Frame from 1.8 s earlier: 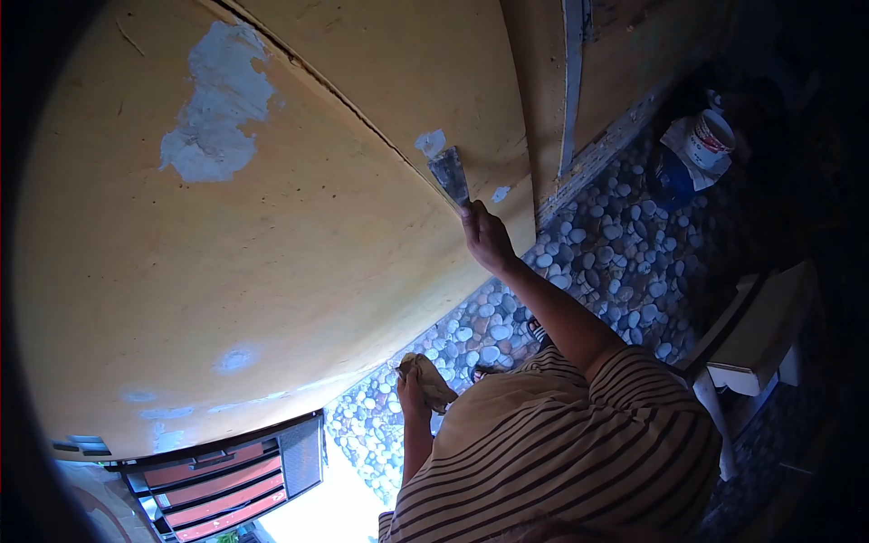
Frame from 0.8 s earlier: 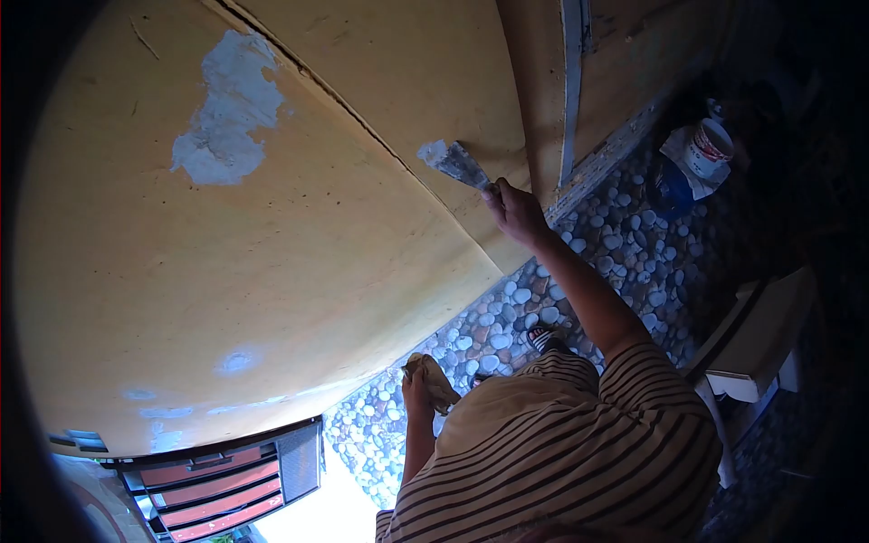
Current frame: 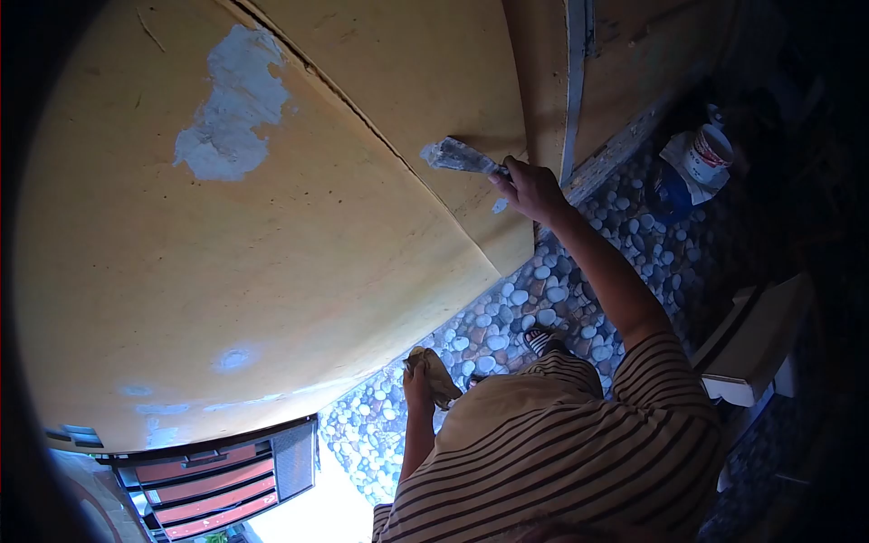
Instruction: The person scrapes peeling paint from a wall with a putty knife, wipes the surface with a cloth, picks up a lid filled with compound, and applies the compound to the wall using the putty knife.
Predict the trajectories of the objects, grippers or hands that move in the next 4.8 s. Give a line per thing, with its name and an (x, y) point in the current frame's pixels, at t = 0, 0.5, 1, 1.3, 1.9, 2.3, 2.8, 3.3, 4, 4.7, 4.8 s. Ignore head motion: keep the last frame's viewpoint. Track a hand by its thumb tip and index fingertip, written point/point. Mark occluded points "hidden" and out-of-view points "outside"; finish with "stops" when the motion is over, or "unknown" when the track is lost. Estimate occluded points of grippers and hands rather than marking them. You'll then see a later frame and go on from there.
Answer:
metal putty knife with dark handle: (472, 159) (461, 163) (477, 197) (471, 197) (445, 187) (440, 181) (438, 178) (440, 180) (436, 187) (436, 196) (439, 197)
crumpled beige cloth: (436, 375) (437, 377) (435, 377) (429, 377) (408, 389) (400, 386) (403, 379) (414, 374) (420, 388) stops
left hand: (421, 362)/(423, 359) (422, 364)/(425, 361) (420, 363)/(423, 359) (415, 363)/(419, 358) (394, 374)/(398, 369) (386, 372)/(389, 368) (389, 365)/(393, 363) (401, 359)/(404, 355) (408, 375)/(411, 371) stops
right hand: (492, 177)/(511, 175) (486, 183)/(502, 181) (491, 235)/(488, 232) (473, 244)/(476, 217) (440, 234)/(456, 202) (435, 225)/(449, 196) (437, 225)/(445, 192) (441, 227)/(451, 195) (436, 234)/(445, 203) (441, 240)/(450, 210) (439, 241)/(450, 212)

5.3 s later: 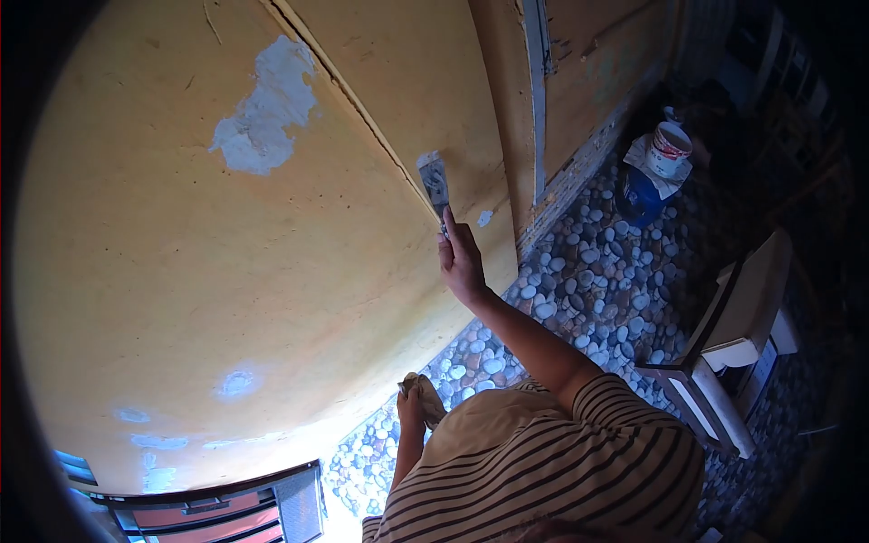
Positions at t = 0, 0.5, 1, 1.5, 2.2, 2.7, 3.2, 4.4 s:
right hand: (439, 238)/(448, 207) (445, 237)/(455, 206) (440, 230)/(449, 199) (420, 241)/(431, 208) (425, 240)/(439, 206) (418, 242)/(428, 208) (423, 253)/(437, 218) (432, 238)/(440, 205)

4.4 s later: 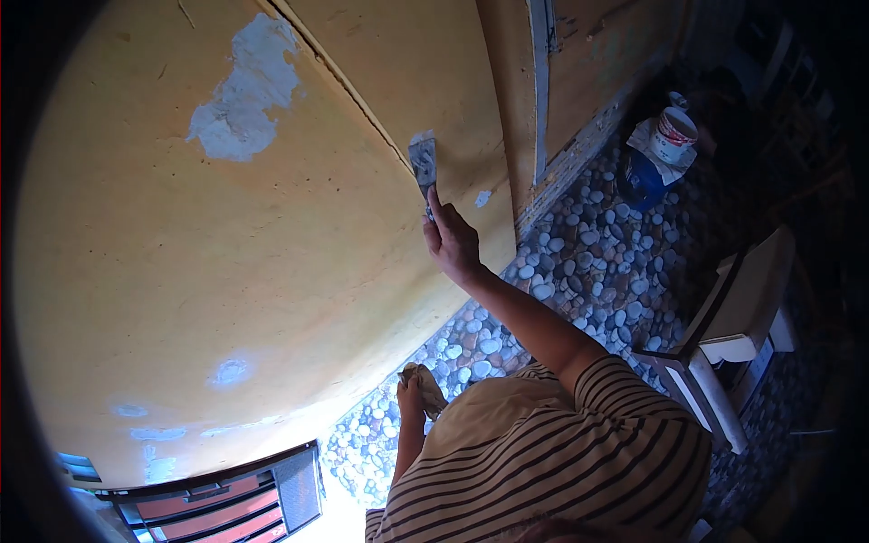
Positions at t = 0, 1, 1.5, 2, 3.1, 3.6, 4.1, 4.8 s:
metal putty knife with dark handle: (426, 174) (427, 187) (438, 167) (421, 181) (440, 182) (429, 170) (453, 185) (447, 164)
right hand: (426, 221)/(435, 187) (424, 235)/(432, 201) (429, 213)/(443, 180) (416, 228)/(424, 195) (434, 229)/(446, 196) (428, 220)/(437, 186) (466, 225)/(461, 209) (470, 182)/(464, 191)

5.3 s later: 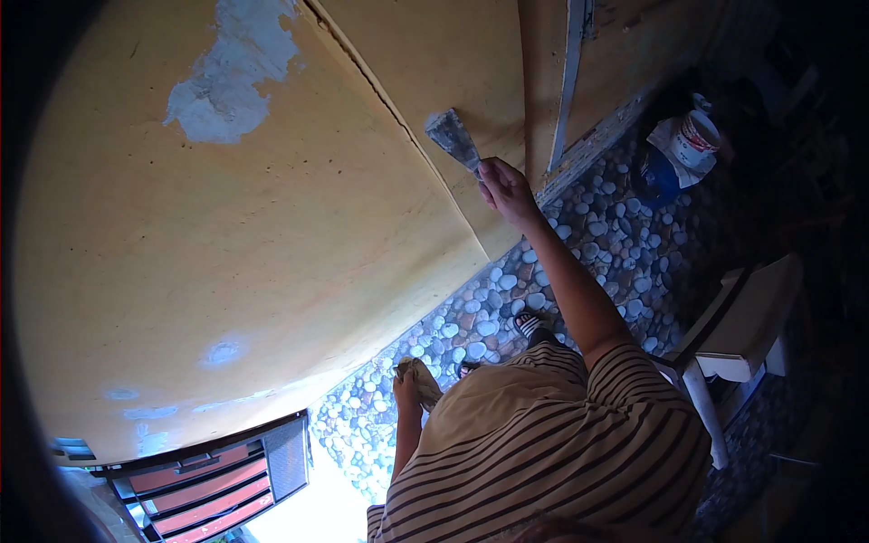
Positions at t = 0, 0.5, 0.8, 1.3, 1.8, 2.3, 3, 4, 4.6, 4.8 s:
metal putty knife with dark handle: (460, 148) (461, 147) (464, 147) (476, 146) (466, 139) (456, 140) (464, 151) (468, 143) (463, 153) (470, 196)
right hand: (483, 165)/(478, 177) (484, 168)/(479, 188) (489, 168)/(484, 188) (501, 170)/(489, 185) (486, 163)/(477, 178) (469, 161)/(462, 176) (481, 179)/(472, 192) (488, 172)/(478, 188) (480, 184)/(476, 204) (482, 225)/(472, 232)

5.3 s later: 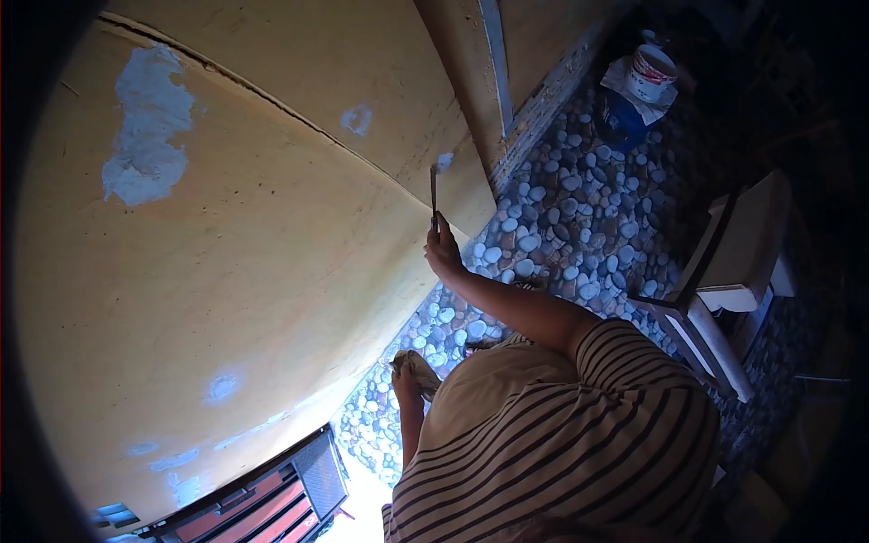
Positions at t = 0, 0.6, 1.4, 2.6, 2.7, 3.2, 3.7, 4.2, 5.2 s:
right hand: (429, 229)/(435, 212) (412, 220)/(425, 197) (408, 215)/(424, 193) (421, 201)/(426, 186) (423, 198)/(427, 185) (418, 209)/(421, 202) (421, 194)/(433, 185) (412, 223)/(424, 204) (417, 198)/(421, 192)

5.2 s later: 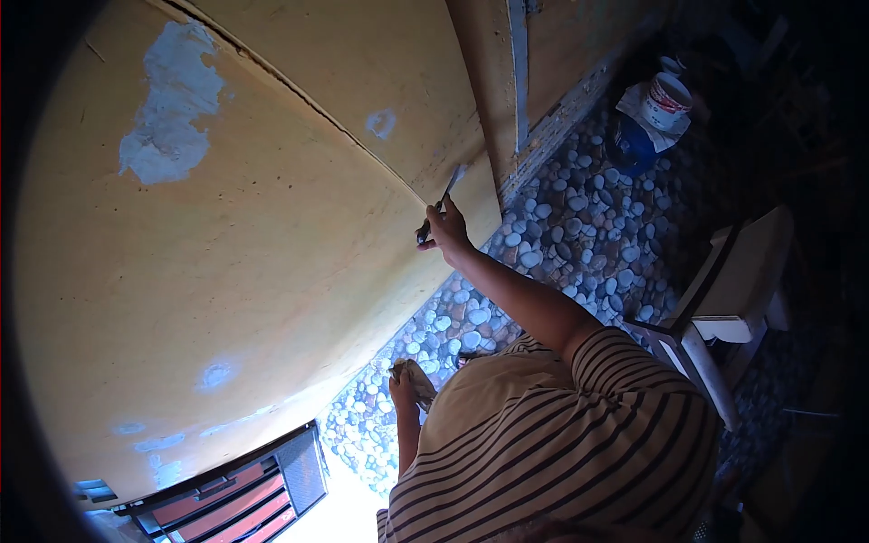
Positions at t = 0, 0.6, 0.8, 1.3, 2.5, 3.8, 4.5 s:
metal putty knife with dark handle: (447, 193) (482, 255) (464, 271) (439, 319) (399, 450) outside outside
crumpled beige cloth: (418, 384) (422, 417) (463, 451) (494, 451) (557, 477) (587, 529) outside
left hand: (405, 369)/(404, 368) (403, 411)/(397, 416) (444, 447)/(446, 452) (483, 452)/(483, 462) (561, 487)/(569, 483) (594, 535)/(601, 527) outside
right hand: (429, 206)/(433, 200) (485, 265)/(489, 272) (477, 278)/(480, 282) (452, 320)/(459, 317) (405, 453)/(405, 446) outside/(464, 542) outside

